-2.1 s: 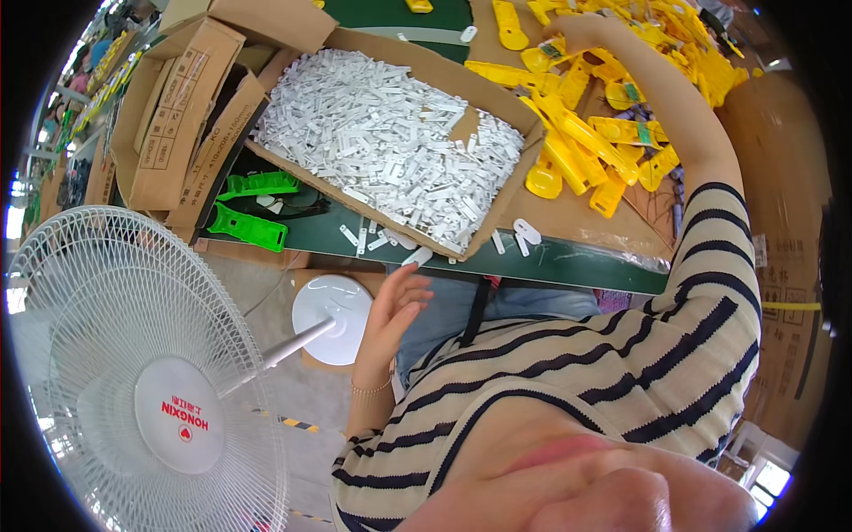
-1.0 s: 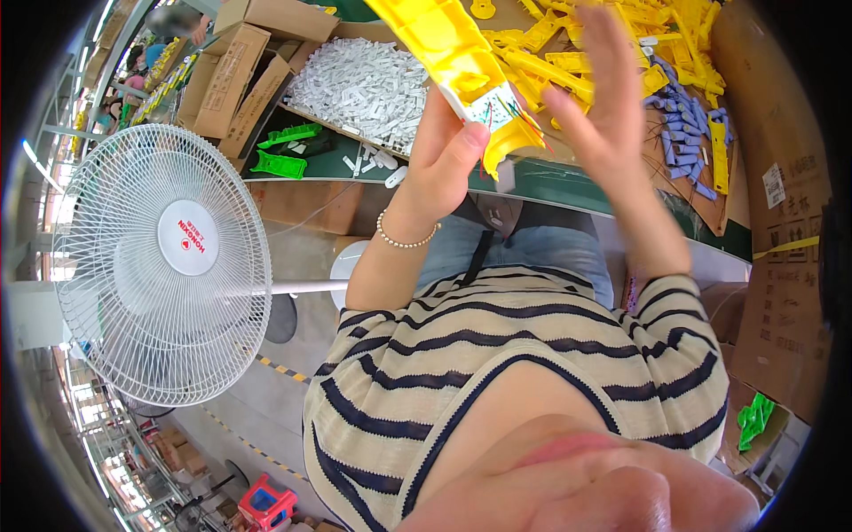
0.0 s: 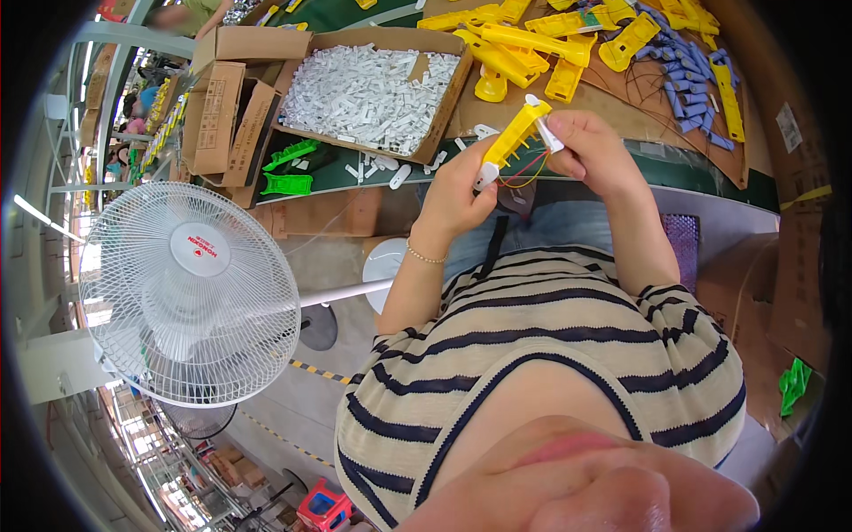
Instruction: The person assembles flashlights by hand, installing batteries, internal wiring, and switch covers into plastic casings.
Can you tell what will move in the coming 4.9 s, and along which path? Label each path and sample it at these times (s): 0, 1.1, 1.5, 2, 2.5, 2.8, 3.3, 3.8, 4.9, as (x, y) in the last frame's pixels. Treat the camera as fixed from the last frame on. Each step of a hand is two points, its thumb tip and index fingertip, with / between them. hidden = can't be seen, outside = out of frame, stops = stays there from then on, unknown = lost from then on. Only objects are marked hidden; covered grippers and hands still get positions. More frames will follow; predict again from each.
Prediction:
yellow flashlight casing with wires: (513, 136) (532, 201) (513, 181) (506, 199) (495, 151) (472, 136) (466, 135) (482, 145) (493, 148)
left hand: (494, 183)/(496, 139) (469, 147)/(464, 137) (508, 162)/(495, 131) (505, 181)/(489, 118) (512, 183)/(488, 122) (488, 170)/(460, 120) (484, 168)/(466, 127) (491, 174)/(481, 130) (505, 175)/(492, 129)
right hand: (548, 120)/(548, 153) (527, 166)/(505, 129) (519, 143)/(506, 105) (506, 149)/(485, 128) (499, 131)/(495, 95) (493, 155)/(491, 141) (493, 185)/(502, 180) (645, 50)/(635, 41) (647, 49)/(642, 34)

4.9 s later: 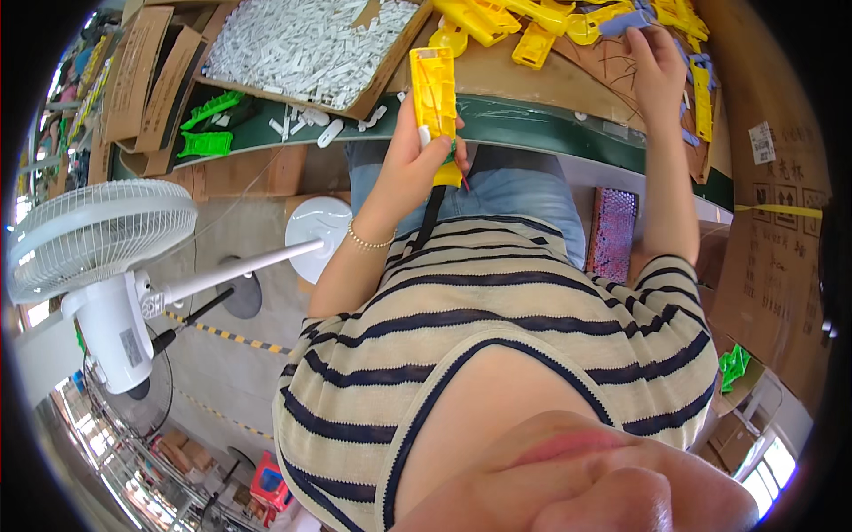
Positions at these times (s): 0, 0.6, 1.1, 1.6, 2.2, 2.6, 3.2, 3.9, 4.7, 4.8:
yellow flashlight casing with wires: (437, 109) (432, 98) (426, 98) (419, 151) (385, 158) (378, 146) (423, 140) (364, 42) outside outside
blue cylindrical battery: (623, 23) (460, 94) (442, 97) (418, 139) (378, 144) (375, 136) (425, 129) (367, 36) outside outside
small white plastic cover: hidden hidden hidden hidden hidden (324, 62) (367, 116) hidden hidden hidden
left hand: (448, 140)/(438, 87) (443, 138)/(416, 82) (440, 144)/(405, 85) (400, 173)/(393, 138) (349, 174)/(346, 153) (344, 170)/(332, 149) (400, 170)/(389, 141) (290, 168)/(303, 136) (342, 162)/(340, 138) (346, 156)/(346, 134)
right hand: (628, 29)/(624, 14) (448, 114)/(449, 93) (432, 119)/(437, 108) (388, 149)/(376, 100) (352, 62)/(353, 54) (337, 66)/(326, 65) (369, 109)/(382, 92) outside outside outside

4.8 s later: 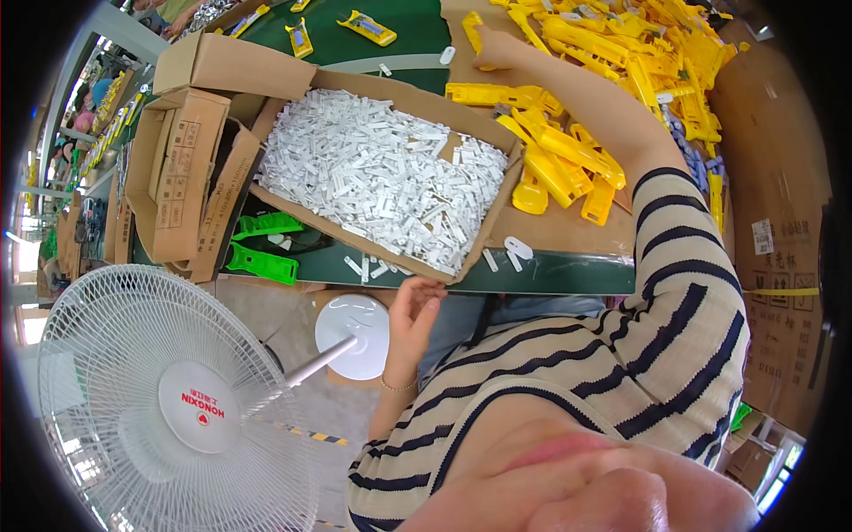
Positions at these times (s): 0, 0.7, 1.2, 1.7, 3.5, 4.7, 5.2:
yellow plastic casing half: (475, 33) (539, 40) hidden hidden hidden hidden hidden
long yellow casing half: (494, 94) (494, 94) (490, 49) (580, 87) hidden hidden hidden
left hand: (436, 300)/(433, 275) (439, 296)/(438, 281) (437, 310)/(435, 294) (485, 296)/(462, 243) (550, 307)/(566, 281) (545, 266)/(551, 237) (543, 268)/(550, 240)
right hand: (475, 50)/(479, 24) (568, 47)/(553, 30) (519, 71)/(513, 53) (607, 120)/(583, 118) (603, 18)/(605, 2) (535, 10)/(532, 7) outside

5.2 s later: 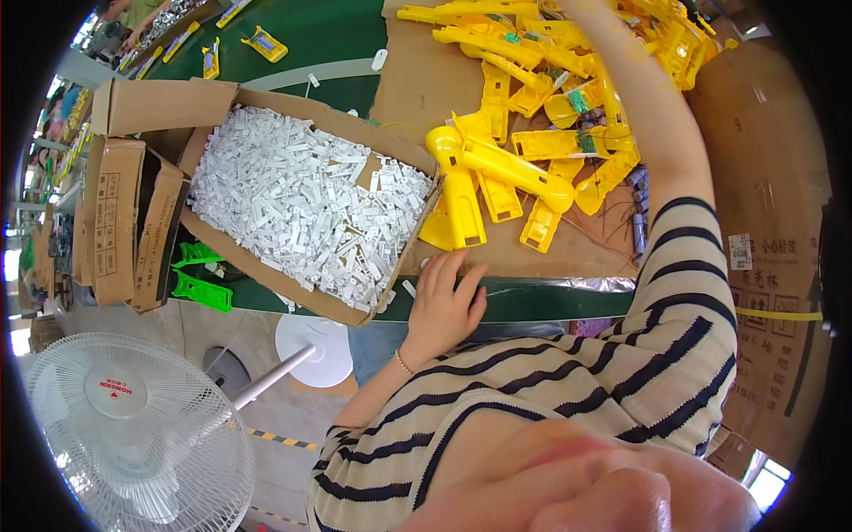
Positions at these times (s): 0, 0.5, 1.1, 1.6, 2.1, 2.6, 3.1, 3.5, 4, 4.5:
yellow flashlight casing with wires: hidden hidden hidden hidden hidden hidden (527, 262) (439, 317) (364, 301) (348, 297)
left hand: (478, 292)/(484, 264) (476, 289)/(482, 262) (477, 292)/(482, 265) (474, 290)/(478, 265) (476, 291)/(480, 266) (474, 290)/(478, 269) (534, 322)/(533, 250) (445, 345)/(449, 272) (400, 325)/(369, 278) (384, 319)/(357, 281)
right hand: outside (449, 8)/outside (450, 67)/(410, 40) outside (584, 22)/(583, 3) outside (572, 283)/(552, 274) (477, 374)/(440, 327) (490, 352)/(457, 322) (526, 342)/(531, 336)

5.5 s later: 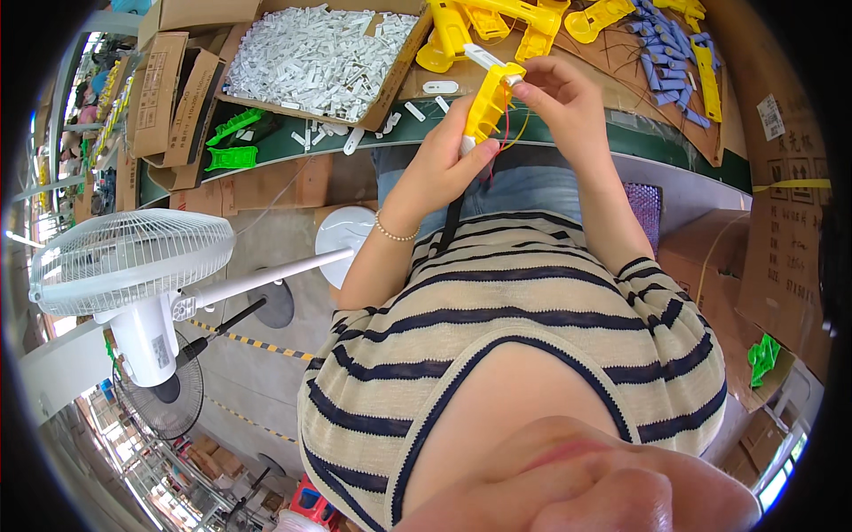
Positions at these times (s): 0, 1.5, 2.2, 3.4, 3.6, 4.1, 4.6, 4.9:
yellow flashlight casing with wires: (489, 106) (483, 121) (463, 95) (454, 109) (446, 105) (450, 105) (459, 105) (448, 105)
blue cylindrical battery: hidden hidden hidden (605, 28) (595, 13) (578, 39) (481, 108) (467, 105)
left hand: (498, 144)/(489, 102) (485, 128)/(475, 86) (473, 130)/(460, 86) (464, 130)/(443, 79) (458, 131)/(435, 79) (462, 126)/(433, 74) (477, 141)/(443, 72) (469, 142)/(429, 77)
right hand: (513, 95)/(515, 62) (499, 102)/(492, 63) (486, 147)/(496, 147) (608, 17)/(600, 19) (611, 7)/(604, 3) (585, 31)/(562, 21) (475, 113)/(480, 95) (467, 116)/(466, 100)

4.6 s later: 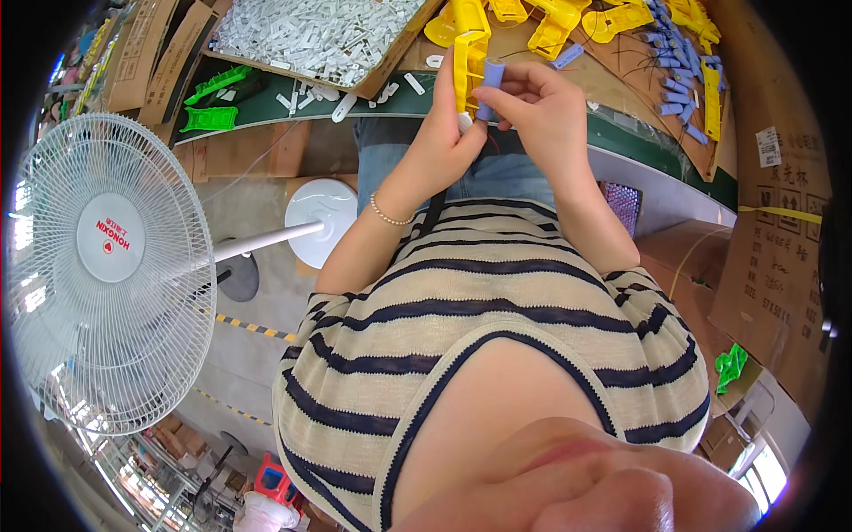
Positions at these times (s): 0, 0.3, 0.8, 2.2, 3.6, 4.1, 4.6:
yellow flashlight casing with wires: (467, 82) (455, 81) (449, 81) (348, 135) (416, 141) outside outside
blue cylindrical battery: (490, 89) (477, 83) (466, 85) (348, 126) (420, 125) outside outside
small white plastic cover: hidden hidden hidden (351, 43) (415, 89) hidden hidden
left hand: (480, 122)/(455, 46) (471, 122)/(440, 50) (469, 123)/(431, 49) (354, 138)/(348, 113) (425, 142)/(425, 117) (254, 144)/(261, 103) (309, 156)/(303, 128)
right hand: (484, 92)/(490, 76) (475, 95)/(474, 79) (467, 94)/(473, 87) (366, 44)/(349, 42) (425, 91)/(425, 80) outside outside

